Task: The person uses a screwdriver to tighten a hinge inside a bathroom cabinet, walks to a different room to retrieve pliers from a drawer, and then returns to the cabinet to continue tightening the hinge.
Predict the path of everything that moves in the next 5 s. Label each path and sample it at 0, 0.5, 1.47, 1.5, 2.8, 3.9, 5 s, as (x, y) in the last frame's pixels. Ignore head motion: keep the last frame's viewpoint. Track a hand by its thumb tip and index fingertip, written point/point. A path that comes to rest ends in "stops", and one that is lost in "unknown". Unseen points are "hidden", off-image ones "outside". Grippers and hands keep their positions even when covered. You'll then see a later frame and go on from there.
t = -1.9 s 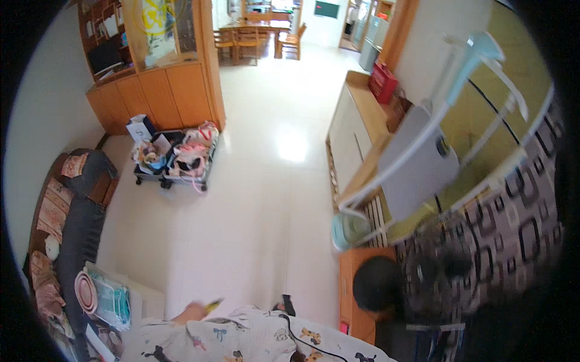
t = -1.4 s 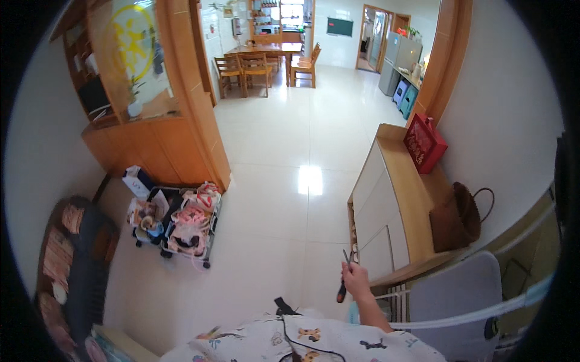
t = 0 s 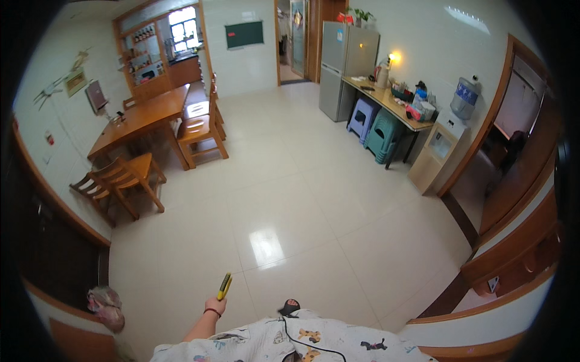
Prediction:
yellow and black utility knife: (224, 287) (210, 261) (244, 138) (251, 130) (283, 64) (271, 56) (236, 55)
orange and black screwdriver: (353, 300) (344, 221) (322, 107) (326, 111) hidden (289, 50) (253, 50)
dark green screwdriver: (362, 309) (351, 230) (327, 111) (326, 109) hidden (291, 48) (253, 47)
left hand: (226, 302)/(221, 303) (214, 263)/(208, 267) (245, 142)/(239, 144) (248, 136)/(242, 138) (283, 67)/(281, 69) (273, 57)/(272, 59) (239, 56)/(237, 57)
right hand: (358, 330)/(363, 336) (350, 212)/(350, 221) (324, 106)/(326, 110) (325, 110)/(328, 114) (330, 82)/(332, 83) (287, 48)/(288, 48) (249, 48)/(250, 48)

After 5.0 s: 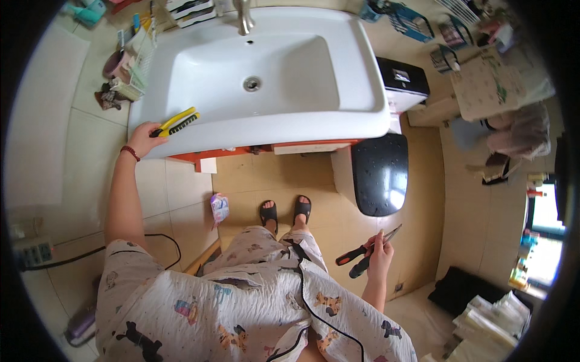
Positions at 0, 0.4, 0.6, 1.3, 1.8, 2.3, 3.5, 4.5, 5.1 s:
yellow and black utility knife: (176, 122) (153, 136) (142, 136) (172, 146) stops
orange and black screwdriver: (359, 251) (344, 206) (328, 200) (287, 180) (323, 123) (350, 88) (380, 81) hidden hidden
dark green screwdriver: (366, 262) (359, 208) (348, 196) (316, 183) (350, 178) (356, 193) (216, 154) (237, 144) (246, 142)
left hand: (163, 140)/(159, 129) (148, 124)/(153, 122) (143, 120)/(141, 115) (291, 189)/(289, 188) (322, 133)/(319, 115) (354, 109)/(349, 98) (221, 156)/(219, 147) (234, 146)/(233, 140) (245, 144)/(244, 137)
right hand: (381, 231)/(371, 241) (367, 173)/(359, 186) (348, 161)/(339, 177) (302, 155)/(290, 169) (342, 156)/(336, 163) (352, 170)/(343, 178) (283, 180)/(281, 181) (277, 179)/(275, 180) (280, 182)/(277, 184)

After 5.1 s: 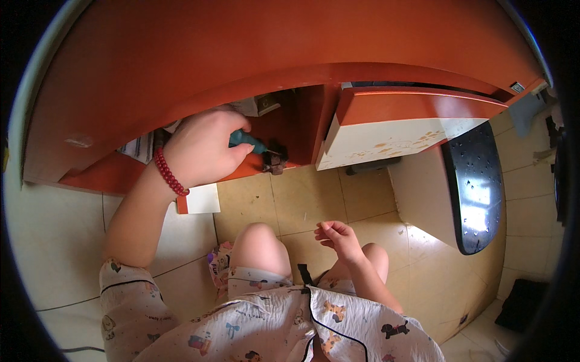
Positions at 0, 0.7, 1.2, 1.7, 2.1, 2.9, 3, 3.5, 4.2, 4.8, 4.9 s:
dark green screwdriver: (247, 141) (250, 143) (266, 148) (281, 153) (270, 149) (263, 160) (262, 163) (276, 158) (268, 149) (261, 141) (261, 144)
left hand: (244, 146)/(240, 131) (247, 148)/(246, 133) (269, 146)/(272, 145) (258, 150)/(258, 143) (258, 152)/(244, 143) (254, 164)/(235, 176) (252, 161)/(236, 179) (242, 164)/(242, 160) (243, 147)/(235, 151) (259, 146)/(260, 126) (255, 150)/(261, 134)
right hand: (326, 225)/(320, 227) (325, 223)/(318, 226) (321, 219)/(314, 222) (326, 206)/(320, 209) (301, 172)/(293, 174) (291, 165)/(282, 166) (291, 165)/(282, 165) (294, 163)/(285, 163) (299, 161)/(289, 168) stops

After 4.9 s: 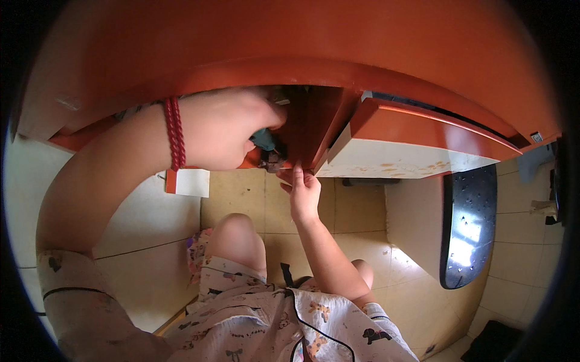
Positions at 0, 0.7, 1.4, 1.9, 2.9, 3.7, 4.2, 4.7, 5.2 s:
dark green screwdriver: (263, 139) (254, 132) (245, 125) (254, 126) (244, 125) (277, 146) (293, 114) (275, 119) (292, 109)
left hand: (255, 145)/(265, 128) (257, 137)/(247, 123) (243, 117)/(238, 105) (256, 125)/(255, 111) (243, 116)/(237, 106) (266, 145)/(280, 133) (297, 125)/(302, 102) (269, 130)/(276, 108) (291, 119)/(290, 89)

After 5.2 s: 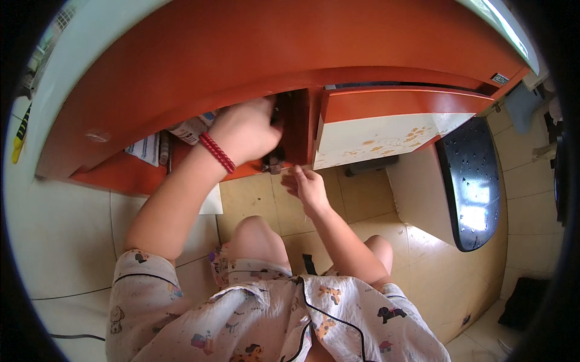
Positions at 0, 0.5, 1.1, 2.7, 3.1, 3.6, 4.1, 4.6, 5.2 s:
dark green screwdriver: (276, 116) (267, 123) hidden (273, 117) (231, 149) (217, 197) (252, 213) (224, 205) hidden
left hand: (277, 124)/(272, 99) (273, 132)/(276, 112) (273, 98)/(272, 89) (276, 128)/(281, 111) (227, 155)/(226, 141) (175, 200)/(173, 187) (206, 225)/(192, 204) (171, 228)/(168, 206) outside
right hand: (293, 169)/(287, 177) (259, 155)/(277, 130) (247, 121)/(262, 101) (253, 126)/(258, 101) (228, 158)/(227, 139) (301, 195)/(305, 163) (364, 181)/(355, 180) (394, 161)/(374, 160) (341, 200)/(344, 206)

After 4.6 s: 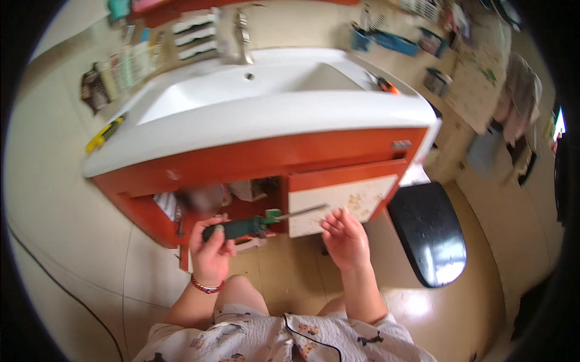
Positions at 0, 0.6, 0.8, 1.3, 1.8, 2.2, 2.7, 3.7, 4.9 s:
orange and black screwdriver: (383, 84) (383, 84) (407, 92) (451, 81) (255, 207) (261, 203) (274, 211) hidden (267, 212)
left hand: (218, 231)/(218, 221) (395, 95)/(387, 90) (396, 89)/(407, 88) (445, 103)/(461, 85) (246, 202)/(246, 196) (255, 199)/(257, 192) (269, 213)/(277, 212) (259, 220)/(263, 219) (263, 211)/(250, 207)
right hand: (348, 214)/(336, 214) (325, 262)/(328, 268) (334, 261)/(336, 264) (340, 266)/(343, 268) (311, 280)/(314, 281) (311, 281)/(315, 282) (308, 277)/(311, 278) (302, 248)/(301, 232) (305, 246)/(306, 230)

